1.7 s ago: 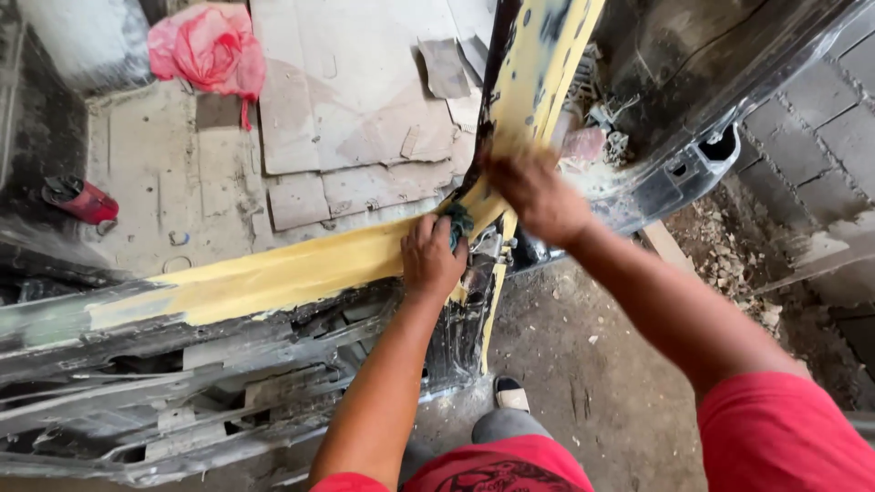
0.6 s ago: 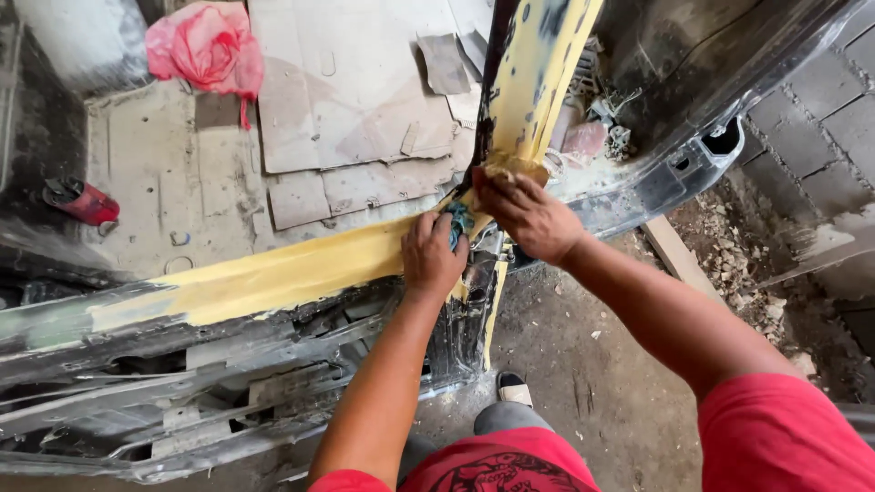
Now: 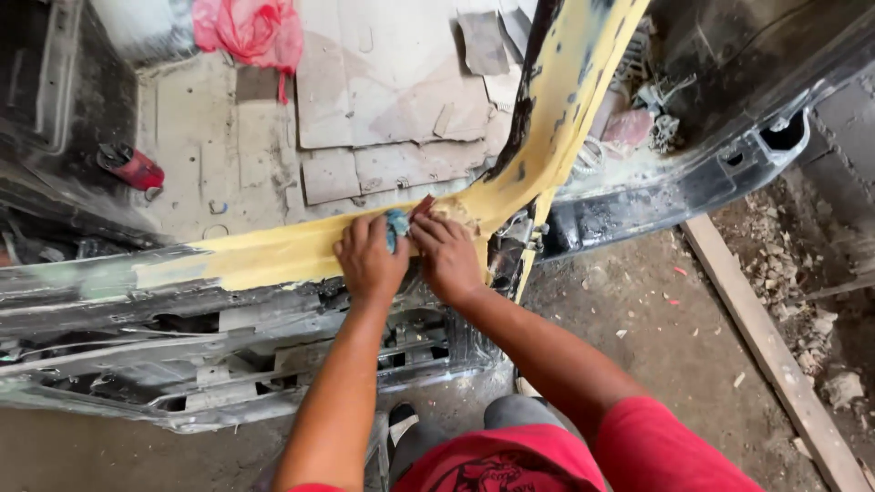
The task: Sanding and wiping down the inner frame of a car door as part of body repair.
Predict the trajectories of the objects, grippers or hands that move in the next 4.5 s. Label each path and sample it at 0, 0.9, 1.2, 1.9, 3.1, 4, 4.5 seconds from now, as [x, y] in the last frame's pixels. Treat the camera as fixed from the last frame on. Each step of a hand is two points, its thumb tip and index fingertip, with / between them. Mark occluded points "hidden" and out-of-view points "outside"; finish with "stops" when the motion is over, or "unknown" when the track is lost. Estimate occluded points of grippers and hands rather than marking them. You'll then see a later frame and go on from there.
folded reddish-brown sandpaper: [443, 212] [474, 202] [429, 191] [464, 176] [461, 169] [477, 168] [450, 177]
crumpled blue-green rag: [395, 227] [433, 220] [441, 221] [460, 221] [466, 213] [463, 238] [460, 228]
left hand: [404, 234]/[389, 218] [448, 225]/[433, 204] [438, 202]/[428, 194] [457, 178]/[455, 171] [469, 179]/[456, 175] [475, 179]/[462, 175] [466, 183]/[445, 174]
right hand: [434, 248]/[419, 221] [499, 199]/[494, 185] [452, 213]/[464, 185] [482, 246]/[468, 218] [482, 250]/[469, 215] [474, 254]/[462, 219] [473, 254]/[464, 217]

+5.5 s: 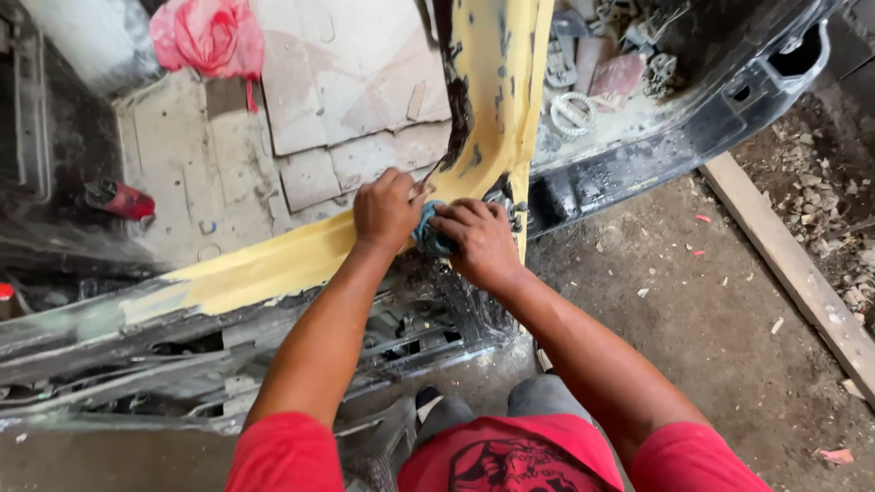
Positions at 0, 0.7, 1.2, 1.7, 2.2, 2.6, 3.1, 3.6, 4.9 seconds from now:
folded reddish-brown sandpaper: [421, 184] [402, 188] [414, 190] [393, 195] [397, 186] [411, 192] [413, 189] [390, 194] [402, 187]
left hand: [429, 185]/[417, 185] [414, 196]/[397, 190] [417, 197]/[403, 193] [403, 200]/[389, 198] [407, 193]/[390, 197] [405, 195]/[395, 200] [407, 194]/[397, 199] [394, 196]/[384, 202] [410, 194]/[394, 194]

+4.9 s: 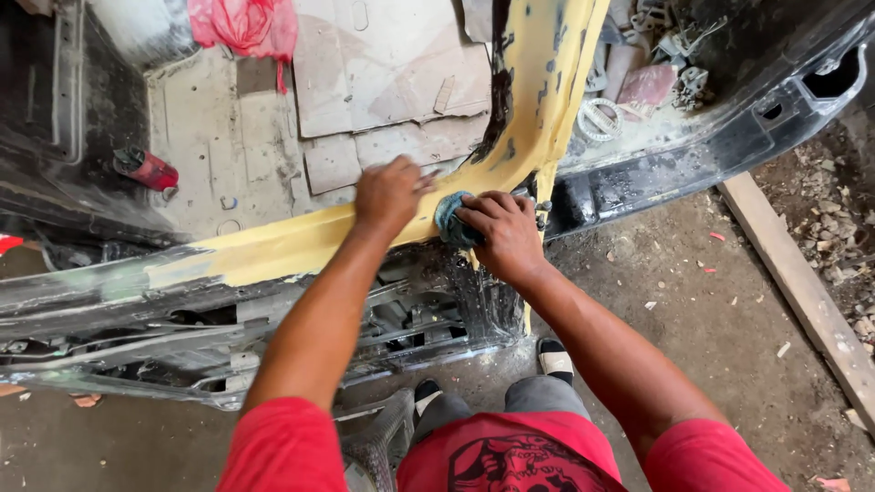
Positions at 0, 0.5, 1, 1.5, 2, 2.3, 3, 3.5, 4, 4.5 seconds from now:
folded reddish-brown sandpaper: [427, 179] [420, 176] [440, 179] [426, 185] [446, 180] [468, 166] [466, 169] [444, 183] [464, 169] [460, 166]
crumpled blue-green rag: [454, 219] [450, 215] [451, 221] [448, 223] [450, 225] [454, 240] [454, 245] [450, 233] stops
left hand: [433, 187]/[418, 186] [429, 186]/[415, 183] [436, 185]/[424, 187] [435, 186]/[422, 189] [439, 188]/[430, 186] [462, 172]/[447, 174] [463, 177]/[449, 173] [452, 179]/[441, 180] [461, 174]/[448, 175] [463, 172]/[450, 171]

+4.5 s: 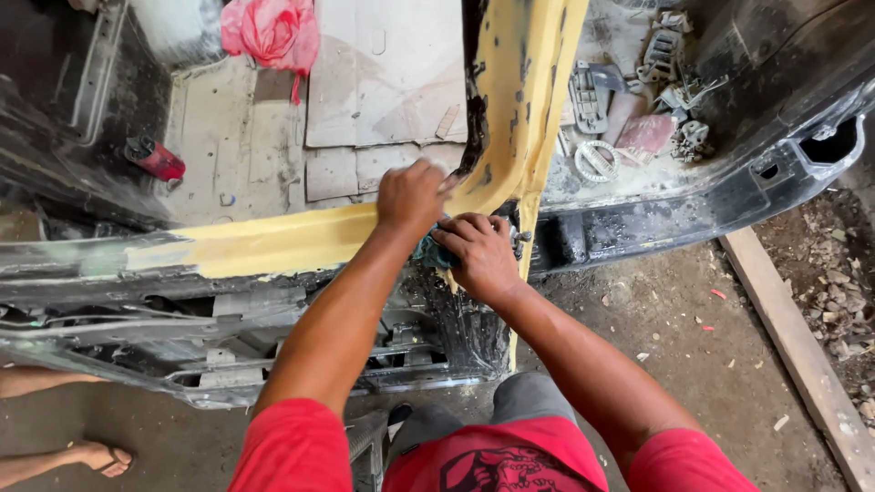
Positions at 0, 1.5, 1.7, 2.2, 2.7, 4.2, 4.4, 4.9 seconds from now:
folded reddish-brown sandpaper: [448, 183] [395, 196] [383, 201] [406, 193] [388, 200] [389, 211] [427, 204] [384, 219]
left hand: [452, 188]/[439, 187] [388, 200]/[384, 203] [389, 201]/[379, 204] [401, 199]/[394, 201] [379, 204]/[374, 205] [399, 204]/[384, 207] [416, 200]/[408, 204] [400, 206]/[381, 210]

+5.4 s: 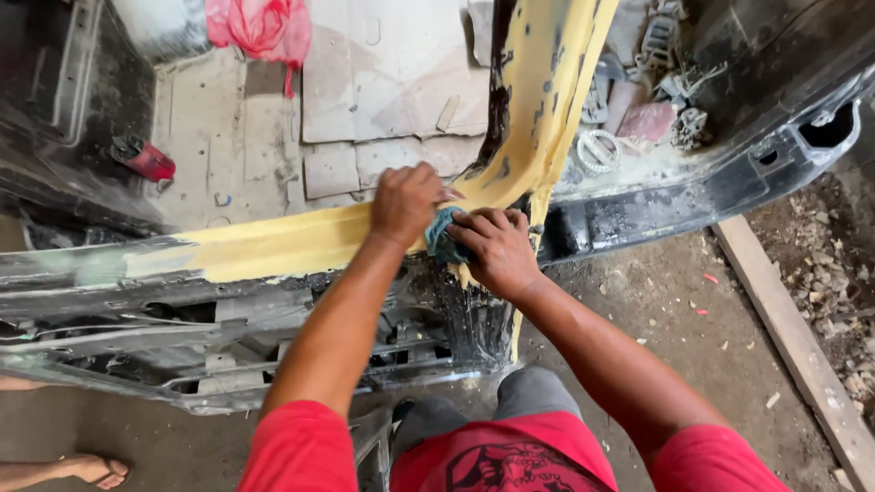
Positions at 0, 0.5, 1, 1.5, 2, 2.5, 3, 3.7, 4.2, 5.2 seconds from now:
folded reddish-brown sandpaper: [447, 193] [372, 176] [372, 194] [456, 187] [493, 175] [433, 199] [431, 197] [423, 198] [431, 178] [466, 190]
crumpled blue-green rag: [444, 234] [454, 209] [434, 226] [481, 212] [485, 216] [486, 219] [483, 217] [481, 218] [481, 221] [480, 225]
left hand: [448, 192]/[429, 193] [385, 174]/[359, 178] [376, 201]/[361, 194] [446, 178]/[441, 182] [474, 167]/[470, 172] [427, 191]/[426, 195] [419, 194]/[417, 197] [420, 199]/[415, 198] [432, 196]/[420, 185] [437, 200]/[435, 180]
right hand: [475, 257]/[452, 227] [449, 224]/[455, 193] [449, 242]/[440, 211] [503, 242]/[486, 214] [505, 241]/[487, 214] [503, 250]/[488, 216] [497, 245]/[486, 216] [495, 254]/[485, 218] [501, 251]/[484, 220] [497, 247]/[481, 220]

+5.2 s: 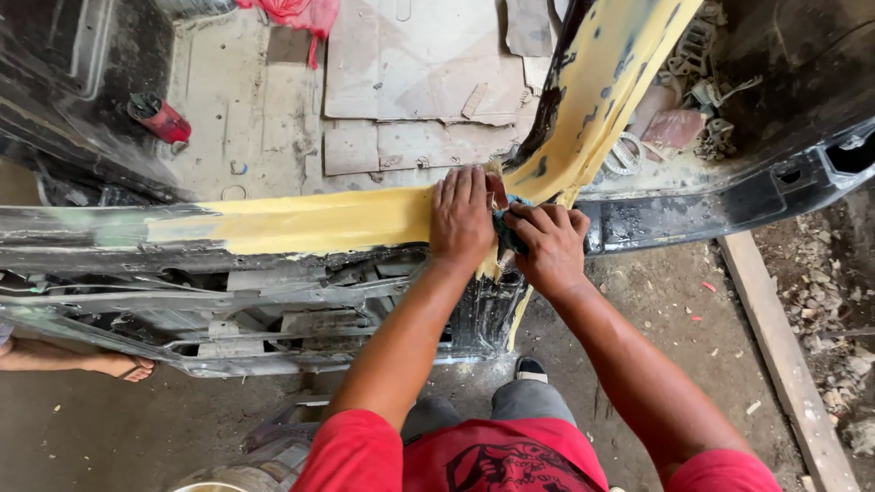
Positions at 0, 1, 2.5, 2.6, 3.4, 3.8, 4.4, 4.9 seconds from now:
folded reddish-brown sandpaper: [494, 186] [419, 211] [348, 213] [394, 210] [406, 212] [301, 216] [510, 190] [487, 213]
crumpled blue-green rag: [507, 224] [502, 189] [499, 191] [497, 191] [506, 186] [429, 197] [529, 217] [514, 227]
left hand: [464, 194]/[463, 173] [418, 206]/[419, 189] [354, 211]/[359, 204] [382, 204]/[387, 199] [382, 211]/[391, 203] [293, 230]/[282, 201] [488, 207]/[484, 172] [479, 211]/[486, 180]
right hand: [522, 247]/[510, 219] [509, 208]/[493, 167] [509, 207]/[491, 168] [507, 206]/[491, 168] [513, 211]/[495, 168] [434, 207]/[426, 176] [528, 246]/[518, 225] [525, 250]/[515, 227]

